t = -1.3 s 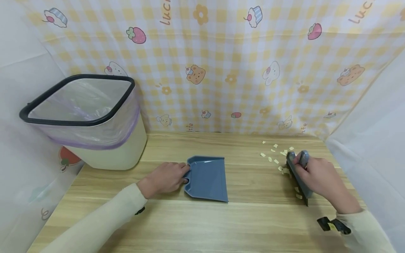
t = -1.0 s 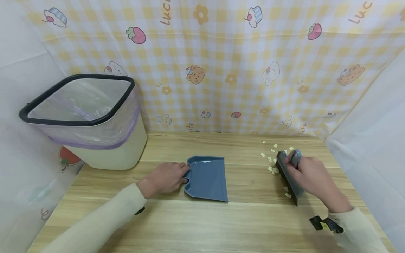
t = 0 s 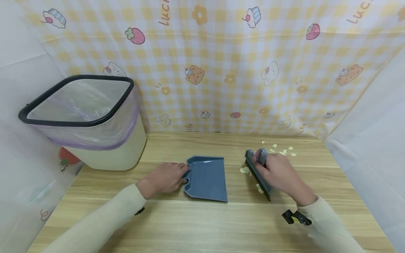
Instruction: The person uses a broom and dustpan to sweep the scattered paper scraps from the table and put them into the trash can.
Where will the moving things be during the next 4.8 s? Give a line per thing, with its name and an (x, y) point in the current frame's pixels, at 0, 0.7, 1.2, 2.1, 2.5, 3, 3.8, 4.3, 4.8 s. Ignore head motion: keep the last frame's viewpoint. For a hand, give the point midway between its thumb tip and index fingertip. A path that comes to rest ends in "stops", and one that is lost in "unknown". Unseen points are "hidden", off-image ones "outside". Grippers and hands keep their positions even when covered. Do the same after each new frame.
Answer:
blue-gray hand brush with black bristles: (259, 174) (256, 177) (254, 178) (244, 166) (241, 170) (258, 177) (239, 174) (226, 172) (220, 172)
bunch of pale yellow paper scraps: (246, 171) (236, 175) (236, 175) (237, 176) (236, 180) (236, 180) (231, 179) (218, 178) (209, 179)
right hand: (253, 163) (251, 166) (252, 165) (241, 162) (238, 172) (253, 166) (236, 162) (222, 161) (219, 158)

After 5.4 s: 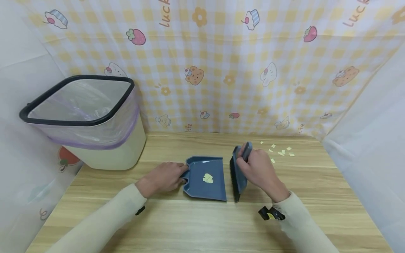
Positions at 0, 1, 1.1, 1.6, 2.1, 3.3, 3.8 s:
blue-gray plastic dustpan: (205, 179) (203, 169) (203, 166) (202, 157) (200, 147) (148, 108) (111, 100)
bunch of pale yellow paper scraps: (208, 179) (206, 169) (207, 166) (206, 158) (204, 148) (157, 107) (123, 97)
left hand: (183, 176) (182, 166) (181, 164) (178, 157) (174, 145) (116, 109) (76, 103)

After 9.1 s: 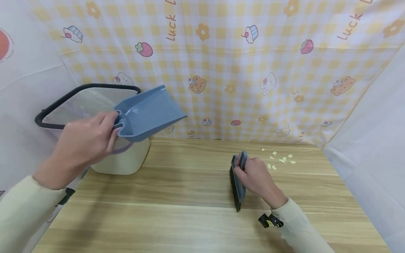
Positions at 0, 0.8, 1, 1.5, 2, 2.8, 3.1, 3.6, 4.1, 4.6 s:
blue-gray plastic dustpan: (148, 114) (181, 140) (186, 145) (197, 160) (207, 172) (213, 182) stops
blue-gray hand brush with black bristles: (238, 181) (238, 181) (238, 181) (238, 181) (240, 181) (243, 182) (243, 182) (243, 181) (267, 171) (300, 166)
left hand: (111, 122) (151, 142) (158, 148) (171, 163) (182, 172) (191, 179) stops
right hand: (237, 169) (237, 168) (237, 168) (237, 168) (239, 168) (241, 168) (241, 168) (242, 167) (269, 159) (299, 154)

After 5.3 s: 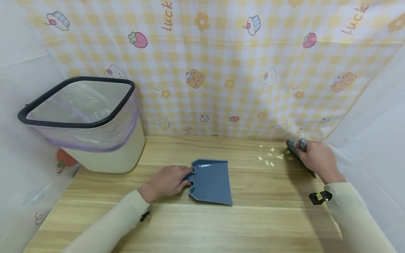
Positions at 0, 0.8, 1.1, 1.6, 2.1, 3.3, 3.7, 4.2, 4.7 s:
blue-gray hand brush with black bristles: (298, 153) (282, 164) (275, 167) (262, 175) (269, 180) (240, 179) (233, 178) (235, 176) (248, 177)
bunch of pale yellow paper scraps: (272, 157) (265, 162) (258, 166) (245, 177) (245, 178) (231, 180) (221, 180) (215, 181) (215, 181)
right hand: (298, 150) (278, 157) (271, 161) (260, 170) (266, 169) (235, 167) (231, 165) (236, 162) (248, 161)

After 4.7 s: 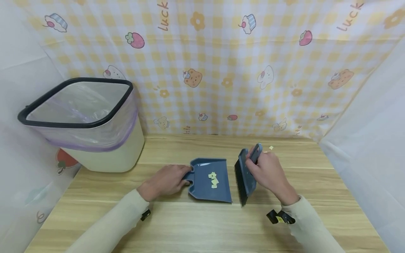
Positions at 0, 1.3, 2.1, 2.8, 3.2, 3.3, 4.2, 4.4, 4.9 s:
blue-gray plastic dustpan: (209, 181) (201, 156) (178, 125) (135, 102) (107, 98) (103, 98) (68, 95) (66, 92) (68, 92)
bunch of pale yellow paper scraps: (213, 180) (206, 156) (185, 124) (145, 101) (117, 95) (113, 95) (80, 96) (93, 111) hidden
left hand: (187, 177) (175, 156) (147, 126) (99, 107) (68, 105) (63, 105) (25, 103) (22, 97) (16, 90)

